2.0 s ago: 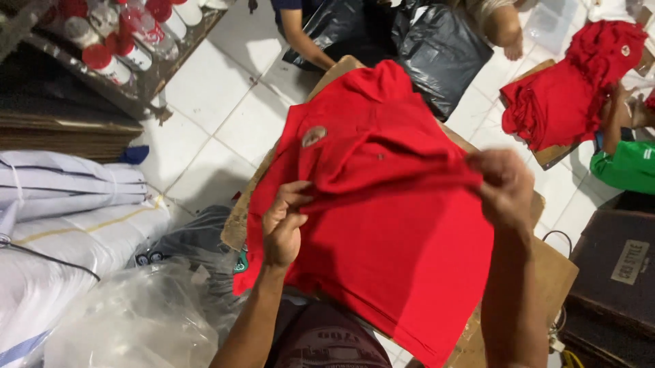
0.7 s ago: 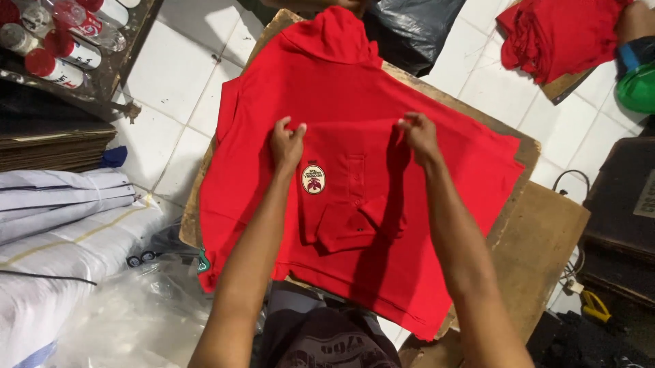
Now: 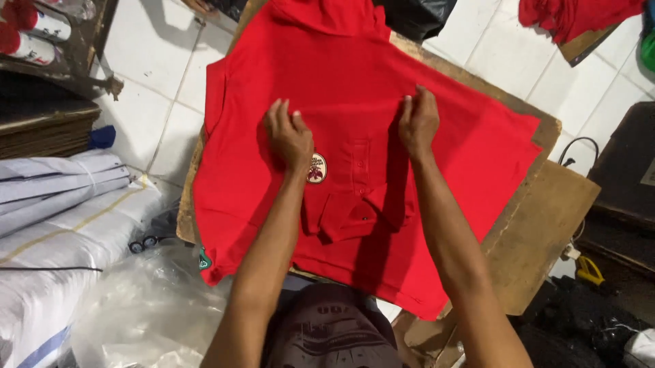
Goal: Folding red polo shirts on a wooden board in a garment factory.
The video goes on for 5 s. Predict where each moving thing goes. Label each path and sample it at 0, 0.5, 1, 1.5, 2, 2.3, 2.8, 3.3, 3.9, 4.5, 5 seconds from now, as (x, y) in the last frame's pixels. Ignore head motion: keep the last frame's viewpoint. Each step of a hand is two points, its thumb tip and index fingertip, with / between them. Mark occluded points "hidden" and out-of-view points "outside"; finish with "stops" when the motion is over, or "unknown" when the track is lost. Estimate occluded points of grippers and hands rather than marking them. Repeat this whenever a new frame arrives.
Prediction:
red polo shirt with round chest badge: (356, 172) (348, 161) (345, 155) (338, 154) (446, 264) (523, 278) (529, 236) stops
red polo shirt with sleeve patches: (358, 90) (358, 90) (358, 90) (358, 90) (358, 90) (358, 90) (358, 90) (358, 90) (360, 186) (355, 207) (369, 208)
left hand: (294, 113)/(287, 101) (352, 185)/(330, 157) (312, 208)/(287, 193) (329, 212)/(314, 188) (446, 314)/(430, 267) (525, 321)/(524, 286) (448, 293)/(430, 264) (260, 236)/(229, 229) (222, 232)/(213, 228) (223, 254)/(223, 239) (229, 266)/(221, 266)
right hand: (410, 97)/(417, 86) (364, 181)/(380, 149) (391, 191)/(414, 171) (377, 202)/(401, 165) (496, 335)/(517, 301) (574, 350)/(597, 322) (541, 322)/(543, 325) (462, 306)/(464, 306) (429, 280)/(438, 284) (472, 299)/(467, 288) unknown

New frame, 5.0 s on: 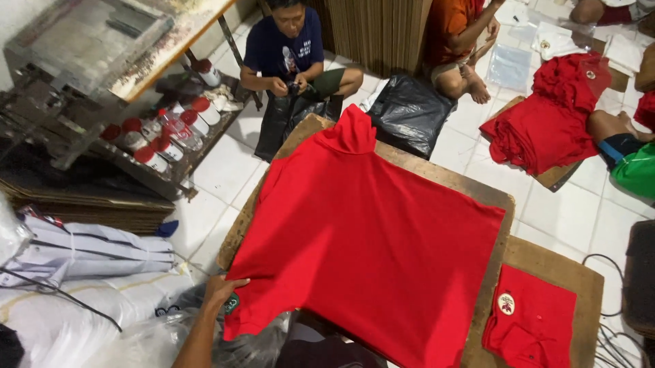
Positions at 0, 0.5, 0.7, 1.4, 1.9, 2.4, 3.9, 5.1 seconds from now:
red polo shirt with sleeve patches: (363, 240) (350, 232) (352, 232) (348, 211) (355, 221) (363, 224) (366, 230) (361, 236)
left hand: (250, 280)/(243, 283) (257, 209)/(254, 216) (265, 194)/(264, 198) (255, 179)/(252, 178) (286, 158)/(282, 153) (314, 135)/(317, 134) (246, 272)/(238, 281) (235, 316)/(225, 302)

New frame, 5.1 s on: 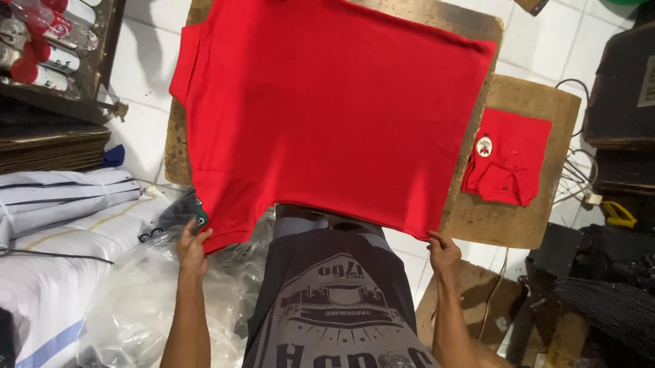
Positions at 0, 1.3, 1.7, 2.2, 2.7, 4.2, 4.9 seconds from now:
red polo shirt with sleeve patches: (327, 112) (342, 106) (342, 107) (341, 110) (347, 112) (340, 91) (338, 91)
left hand: (212, 227)/(197, 217) (218, 101)/(204, 98) (190, 118)/(186, 112) (163, 126)/(166, 114) (185, 47)/(181, 42) outside outside
right hand: (432, 240)/(433, 231) (441, 188)/(452, 175) (442, 193)/(453, 176) (447, 181)/(464, 170) (455, 104)/(467, 89) outside outside

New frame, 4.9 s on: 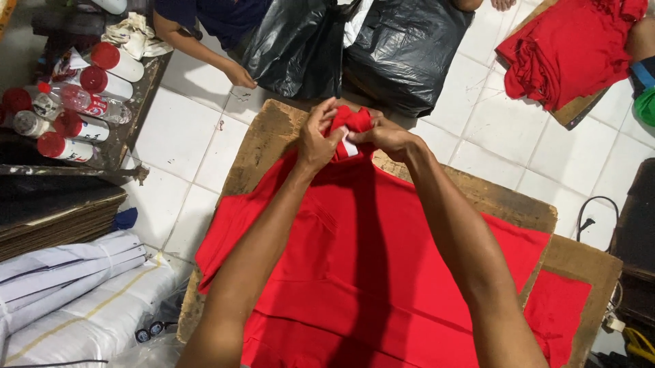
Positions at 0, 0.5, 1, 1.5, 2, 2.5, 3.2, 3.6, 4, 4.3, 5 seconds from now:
red polo shirt with sleeve patches: (368, 256) (369, 253) (368, 249) (371, 254) (379, 254) (367, 281) (353, 280) (360, 287) (356, 273) (354, 276) (347, 272)
left hand: (342, 131)/(334, 98) (343, 126)/(342, 107) (335, 105)/(328, 113) (332, 111)/(333, 101) (317, 121)/(322, 104) (248, 278)/(256, 278) (244, 295)/(241, 299) (258, 211)/(241, 196) (256, 180)/(254, 171) (229, 224)/(231, 216) (280, 268)/(272, 246)
right hand: (340, 133)/(342, 130) (344, 116)/(345, 118) (368, 104)/(375, 101) (511, 248)/(514, 230) (535, 244)/(541, 248) (509, 321)/(507, 317) (486, 340)/(488, 337) (458, 312)/(467, 298) (447, 308)/(458, 293) (392, 313)/(394, 292) (311, 272)/(318, 243)

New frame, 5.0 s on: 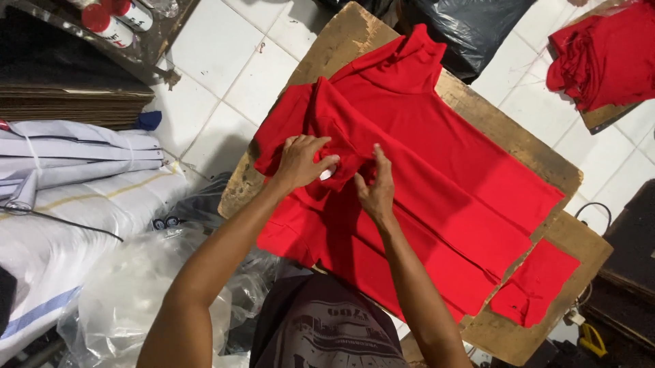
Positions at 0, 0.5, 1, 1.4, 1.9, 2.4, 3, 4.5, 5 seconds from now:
left hand: (335, 161)/(330, 142) (324, 183)/(328, 168) (304, 190)/(315, 172) (310, 174)/(327, 163) (342, 159)/(332, 146) (341, 174)/(333, 139) (349, 180)/(348, 138) (336, 149)/(338, 129) (335, 93)/(330, 73)
right hand: (358, 175)/(374, 148) (356, 191)/(355, 188) (341, 209)/(343, 208) (341, 207)/(342, 205) (366, 169)/(378, 158) (342, 161)/(344, 166) (342, 165)/(344, 167) (337, 163)/(351, 139) (346, 156)/(360, 126)

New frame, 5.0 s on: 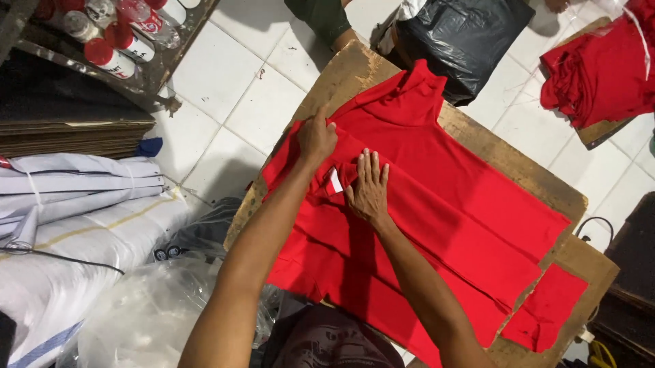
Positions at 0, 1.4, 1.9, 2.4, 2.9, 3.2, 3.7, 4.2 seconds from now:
red polo shirt with sleeve patches: (394, 217) (401, 232) (405, 235) (409, 237) (398, 229) (401, 232) (387, 226) (376, 217)
left hand: (335, 124)/(330, 105) (369, 202)/(370, 171) (401, 231)/(405, 231) (523, 302)/(522, 266) (526, 269)/(515, 256) (538, 269)/(528, 266) (492, 241)/(499, 235) (489, 249)/(501, 234)
right hand: (348, 185)/(361, 156) (412, 230)/(427, 213) (496, 301)/(503, 294) (466, 316)/(486, 308) (468, 328)/(480, 330) (468, 327)/(474, 330) (447, 316)/(453, 309) (433, 309)/(445, 293)

